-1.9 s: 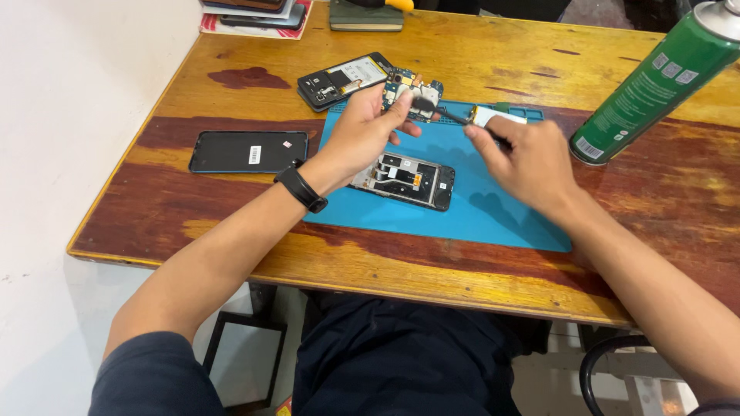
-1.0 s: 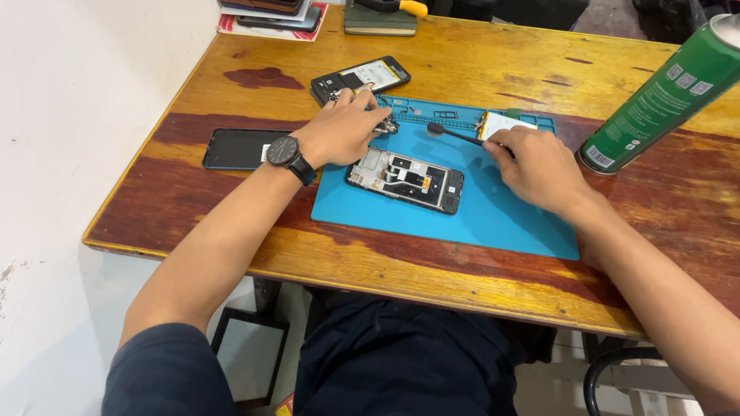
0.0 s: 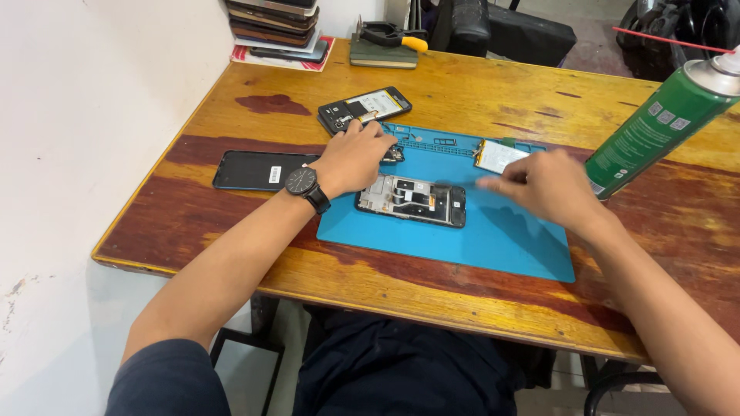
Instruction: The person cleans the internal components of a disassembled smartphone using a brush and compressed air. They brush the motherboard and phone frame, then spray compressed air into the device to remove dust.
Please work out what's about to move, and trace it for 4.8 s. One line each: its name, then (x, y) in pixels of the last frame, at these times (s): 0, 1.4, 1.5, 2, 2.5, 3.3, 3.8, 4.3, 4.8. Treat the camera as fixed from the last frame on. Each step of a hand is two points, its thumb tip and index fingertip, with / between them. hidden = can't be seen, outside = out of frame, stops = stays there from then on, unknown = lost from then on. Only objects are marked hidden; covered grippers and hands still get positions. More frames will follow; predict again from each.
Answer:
black cleaning brush: hidden (472, 202) (472, 206) (464, 216) (463, 221) (463, 220) (501, 140) (498, 162) (491, 167)
phone frame with exposed flex cables: (412, 200) (412, 200) (412, 200) (426, 212) (426, 210) (426, 210) (402, 215) (404, 156) (389, 120)
left hand: (368, 162)/(393, 142) (374, 165)/(383, 140) (373, 165)/(380, 142) (402, 161)/(403, 147) (415, 194)/(418, 187) (429, 196)/(412, 192) (401, 197)/(402, 195) (398, 139)/(403, 117) (377, 86)/(375, 86)
right hand: (480, 199)/(502, 200) (475, 208)/(506, 204) (466, 224)/(483, 192) (459, 247)/(465, 190) (459, 244)/(469, 183) (458, 244)/(468, 183) (509, 151)/(519, 142) (515, 173)/(514, 159) (507, 193)/(491, 183)

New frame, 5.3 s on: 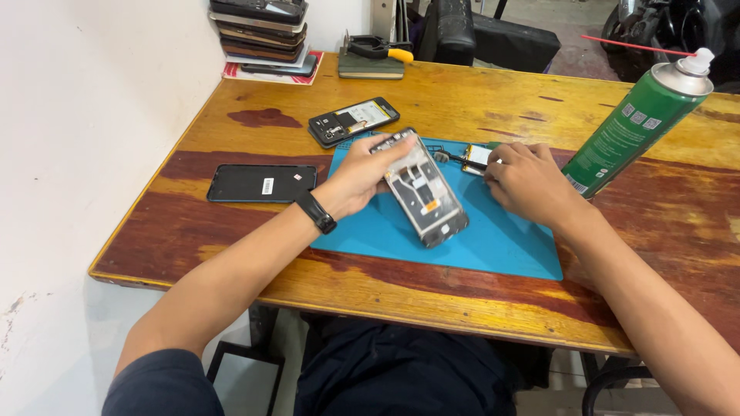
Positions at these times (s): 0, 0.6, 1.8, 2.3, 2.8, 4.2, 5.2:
black cleaning brush: (476, 164) (467, 160) (491, 164) stops
phone frame with exposed flex cables: (420, 188) (421, 213) (428, 229) stops
left hand: (410, 141)/(414, 143) (422, 163)/(428, 168) (426, 190)/(421, 178) (430, 216)/(427, 179) (425, 218)/(428, 180) (424, 215)/(428, 178) (423, 210)/(428, 179)
right hand: (492, 184)/(492, 178) (467, 182)/(460, 169) (447, 208)/(440, 203) (445, 206)/(443, 202) (444, 211)/(439, 209) (447, 211)/(441, 208) (449, 205)/(443, 201)

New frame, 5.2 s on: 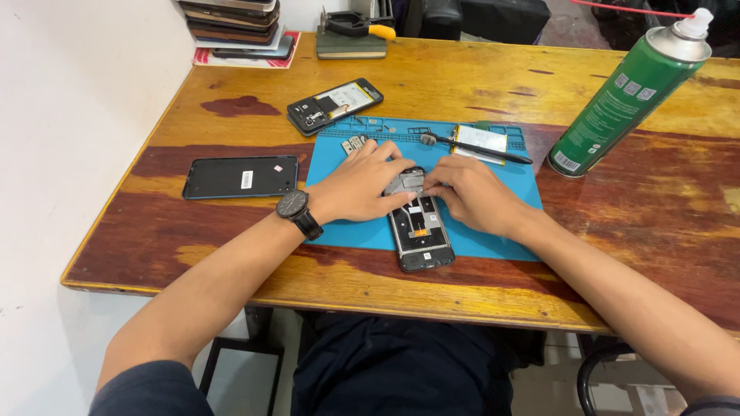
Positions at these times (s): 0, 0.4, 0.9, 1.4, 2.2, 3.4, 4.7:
left hand: (409, 200)/(414, 167) (410, 200)/(414, 166) (409, 201)/(412, 168) (409, 200)/(414, 167) (410, 200)/(415, 165) (408, 201)/(413, 166) (410, 229)/(414, 158)
right hand: (436, 193)/(429, 189) (439, 196)/(425, 192) (438, 200)/(425, 195) (441, 211)/(426, 197) (444, 212)/(426, 200) (442, 210)/(426, 202) (447, 182)/(433, 174)

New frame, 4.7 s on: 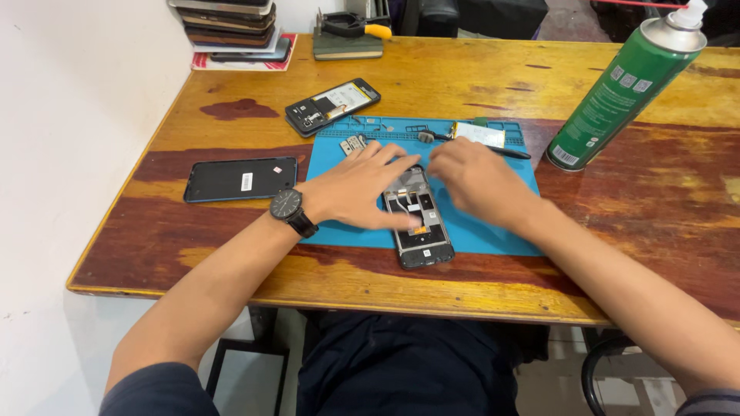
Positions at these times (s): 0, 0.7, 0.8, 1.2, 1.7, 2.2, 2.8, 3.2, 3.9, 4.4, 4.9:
left hand: (410, 228)/(413, 158) (442, 235)/(384, 180) (436, 242)/(387, 180) (422, 238)/(404, 183) stops
right hand: (446, 181)/(432, 173) (432, 191)/(425, 186) (430, 194)/(425, 187) (430, 188)/(426, 183) (434, 194)/(431, 190) (437, 193)/(434, 190) (439, 196)/(435, 192) (436, 195)/(433, 191) (436, 186)/(435, 186) (448, 190)/(441, 183) (453, 205)/(433, 195)

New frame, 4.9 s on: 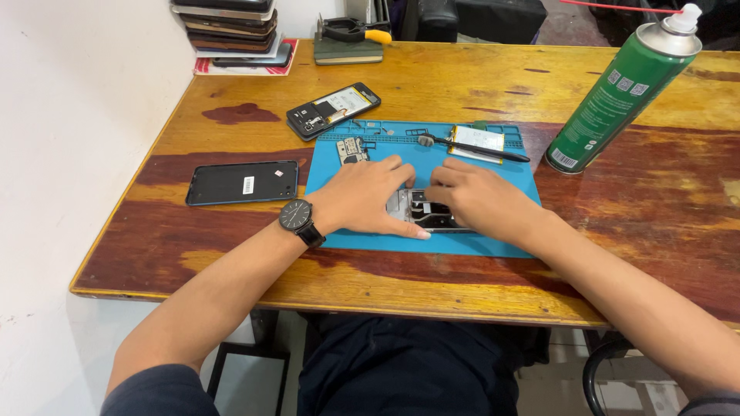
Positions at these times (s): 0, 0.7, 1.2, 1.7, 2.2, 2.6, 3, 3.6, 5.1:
right hand: (453, 208)/(433, 198) (462, 207)/(430, 195) (446, 197)/(424, 189) (449, 192)/(430, 184) (449, 200)/(429, 194) (460, 205)/(431, 193) (462, 206)/(435, 195) (462, 203)/(434, 193) (457, 200)/(430, 194)

